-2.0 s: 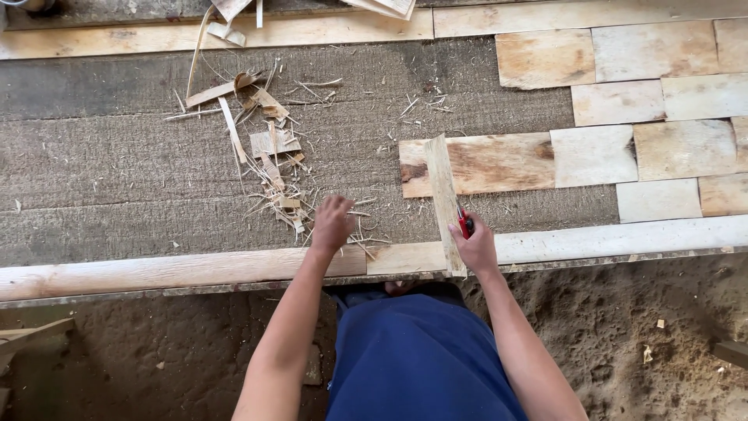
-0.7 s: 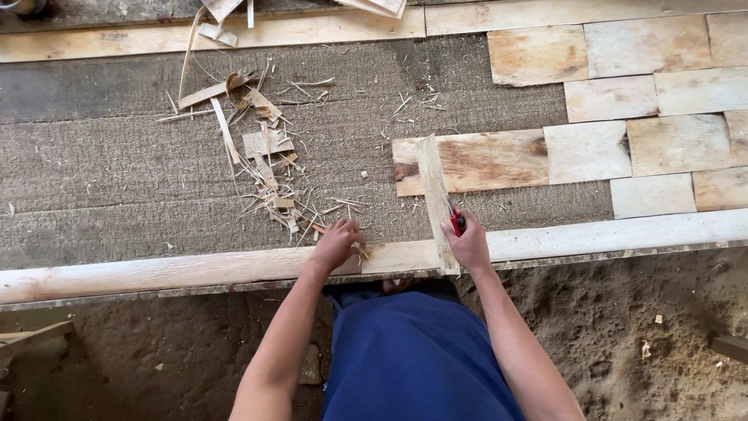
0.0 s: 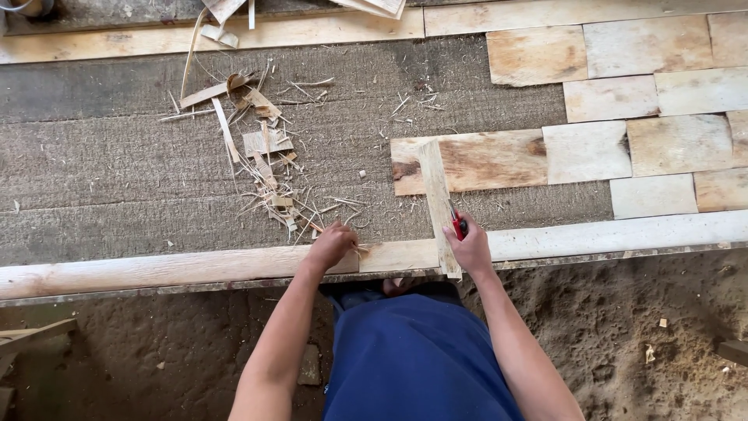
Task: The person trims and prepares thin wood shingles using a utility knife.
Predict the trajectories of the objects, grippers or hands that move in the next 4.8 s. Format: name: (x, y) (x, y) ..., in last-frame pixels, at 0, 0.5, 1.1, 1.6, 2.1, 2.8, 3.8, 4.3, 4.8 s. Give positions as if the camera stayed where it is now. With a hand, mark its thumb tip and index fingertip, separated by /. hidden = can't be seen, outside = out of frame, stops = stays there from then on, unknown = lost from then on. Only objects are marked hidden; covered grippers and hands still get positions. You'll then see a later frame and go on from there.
red utility knife: (458, 225) (440, 220) (407, 219) (387, 202) (331, 179) (300, 178) (332, 177) (312, 189) (302, 181)
short narrow wood shingle: (441, 208) (421, 199) (385, 204) (378, 188) (322, 163) (293, 162) (333, 164) (311, 175) (299, 166)
left hand: (354, 249)/(356, 247) (328, 230)/(327, 220) (339, 236)/(335, 229) (300, 218)/(299, 214) (241, 219)/(237, 207) (233, 220)/(216, 194) stops
right hand: (439, 232)/(448, 223) (423, 225)/(432, 212) (392, 226)/(400, 211) (380, 211)/(385, 193) (322, 187)/(324, 171) (291, 182)/(296, 166) (326, 184)/(338, 163) (307, 195)/(313, 176) (295, 185)/(303, 166)

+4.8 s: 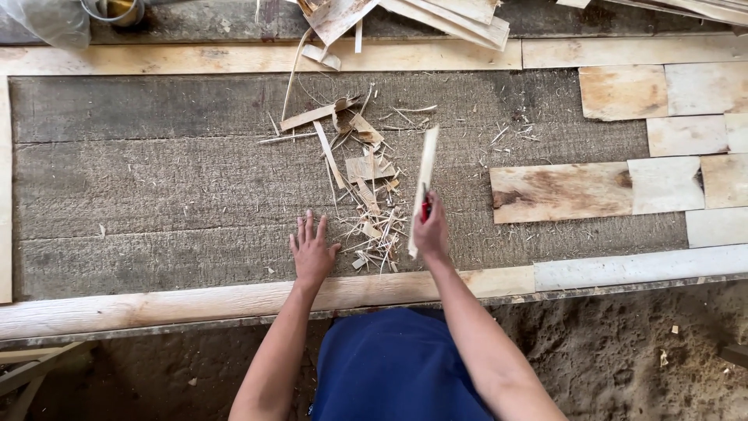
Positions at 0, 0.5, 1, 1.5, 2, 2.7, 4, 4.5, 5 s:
red utility knife: (425, 207) (377, 209) (449, 156) (359, 162) (384, 154) (406, 191) (382, 217) (370, 222) (421, 240)
short narrow wood shingle: (422, 192) (376, 188) (450, 143) (348, 140) (382, 130) (402, 174) (372, 200) (359, 206) (387, 193)
pile of wood shavings and scraps: (367, 181) (352, 180) (354, 181) (343, 181) (342, 186) (342, 186) (342, 186) (335, 188) (337, 182)
left hand: (340, 247)/(325, 218) (341, 248)/(326, 219) (340, 248)/(325, 217) (340, 248)/(324, 218) (339, 248)/(324, 218) (339, 247)/(324, 217) (332, 251)/(325, 220) (328, 251)/(324, 220) (363, 262)/(366, 257)
right hand: (418, 210)/(426, 193) (375, 216)/(378, 194) (446, 168)/(452, 147) (359, 170)/(354, 153) (380, 158)/(380, 140) (400, 196)/(403, 178) (373, 223)/(378, 204) (364, 228)/(365, 212) (408, 254)/(413, 243)

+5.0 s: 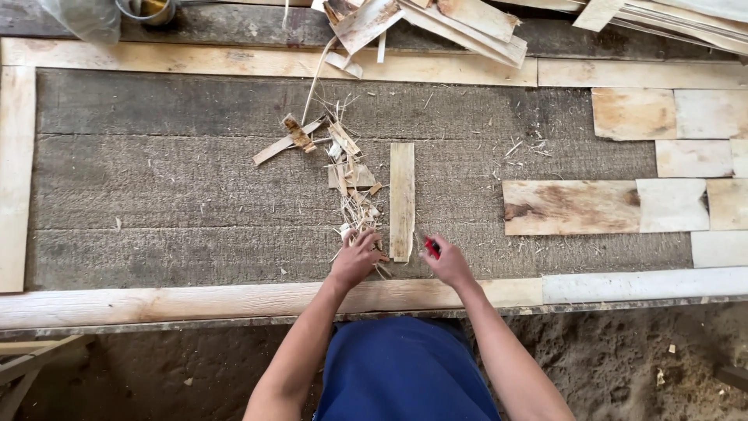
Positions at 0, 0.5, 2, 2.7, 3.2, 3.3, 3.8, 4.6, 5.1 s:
red utility knife: (431, 246) (410, 278) (392, 271) (401, 253) (409, 248) (414, 245) (413, 227) (399, 247) (437, 243)
short narrow wood shingle: (402, 201) (402, 201) (402, 201) (402, 201) (402, 201) (402, 201) (406, 196) (411, 205) (447, 211)
left hand: (373, 265)/(377, 261) (371, 265)/(374, 259) (370, 308)/(367, 302) (371, 305)/(367, 298) (369, 296)/(365, 288) (367, 295)/(365, 286) (366, 293)/(363, 283) (360, 296)/(360, 284) (314, 307)/(304, 289)
right hand: (418, 259)/(424, 248) (413, 303)/(410, 278) (394, 284)/(393, 272) (396, 263)/(396, 252) (400, 253)/(405, 248) (403, 250)/(412, 246) (397, 239)/(413, 233) (395, 245)/(392, 237) (431, 244)/(432, 235)

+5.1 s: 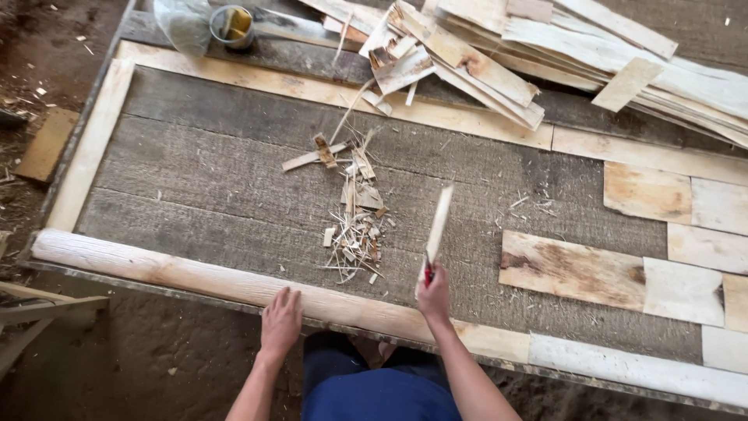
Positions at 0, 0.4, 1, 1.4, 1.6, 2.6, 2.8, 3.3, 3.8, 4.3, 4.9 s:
red utility knife: (428, 272) (420, 276) (344, 249) (363, 241) (369, 241) (312, 233) (310, 233) (305, 243) (370, 253) (330, 245) (407, 271)
short narrow wood shingle: (436, 237) (436, 240) (363, 212) (382, 204) (394, 209) (322, 196) (319, 192) (312, 201) (398, 225) (347, 209) (398, 237)
pile of wood shavings and scraps: (359, 208) (359, 208) (343, 200) (325, 193) (325, 193) (305, 188) (301, 186) (304, 188) stops
left hand: (302, 308)/(298, 290) (282, 300)/(276, 280) (279, 302)/(274, 280) (278, 297)/(274, 281) (278, 297)/(274, 281) (277, 297)/(273, 281) (276, 296)/(272, 281) (276, 297)/(273, 282) (276, 296)/(274, 280) (275, 296)/(274, 279) (292, 292)/(293, 285)
right hand: (422, 273)/(425, 264) (415, 285)/(428, 267) (338, 256)/(352, 240) (358, 241)/(365, 233) (362, 242)/(373, 233) (310, 231)/(313, 219) (305, 229)/(309, 212) (302, 241)/(308, 230) (364, 256)/(376, 248) (324, 245)/(330, 226) (390, 272)/(410, 267)

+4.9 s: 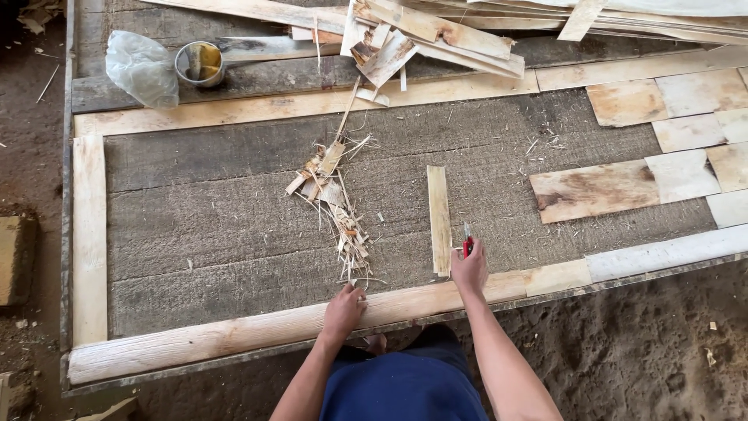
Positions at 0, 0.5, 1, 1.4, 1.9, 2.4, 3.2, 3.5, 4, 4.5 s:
red utility knife: (467, 244) (437, 269) (434, 270) (420, 251) (452, 241) (450, 232) (365, 234) (399, 200) (333, 193) (399, 223)
short narrow wood shingle: (439, 221) (439, 221) (439, 221) (439, 221) (442, 222) (439, 217) (358, 210) (400, 179) (326, 165) (398, 201)
pile of wood shavings and scraps: (334, 203) (334, 203) (334, 203) (334, 203) (334, 199) (333, 203) (334, 203) (331, 204) (318, 202) (275, 201)
left hand: (366, 306)/(364, 299) (367, 297)/(364, 295) (378, 282)/(376, 286) (374, 285)/(377, 284) (365, 256)/(369, 249) (326, 286)/(322, 272) (330, 323)/(301, 278) stops
right hand: (452, 251)/(468, 240) (429, 284)/(436, 277) (431, 284)/(435, 277) (413, 268)/(413, 262) (436, 255)/(454, 244) (445, 235)/(446, 228) (362, 235)/(363, 218) (395, 203)/(398, 187) (327, 197)/(328, 178) (395, 225)/(398, 210)

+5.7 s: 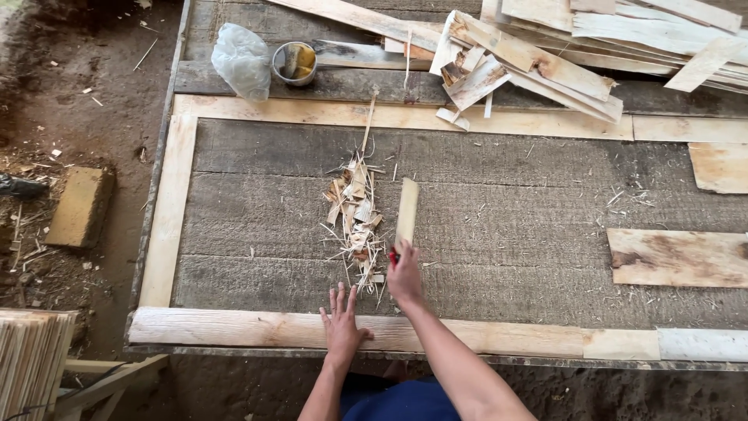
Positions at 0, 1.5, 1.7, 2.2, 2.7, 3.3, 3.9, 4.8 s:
red utility knife: (393, 256) (399, 275) (372, 266) (427, 236) (383, 228) (432, 242) (490, 273) (647, 267)
short narrow wood shingle: (404, 227) (405, 242) (381, 231) (434, 213) (382, 195) (441, 214) (455, 260) (474, 258)
left hand: (374, 335)/(353, 285) (374, 337)/(354, 286) (369, 336)/(354, 287) (374, 334)/(346, 283) (375, 335)/(346, 284) (374, 335)/(347, 283) (377, 336)/(349, 282) (523, 255)/(525, 242)
right hand: (392, 257)/(398, 241) (395, 277)/(400, 257) (370, 270)/(376, 251) (423, 239)/(433, 221) (383, 225)/(380, 214) (431, 240)/(433, 231) (473, 280)/(482, 262) (638, 270)/(633, 268)

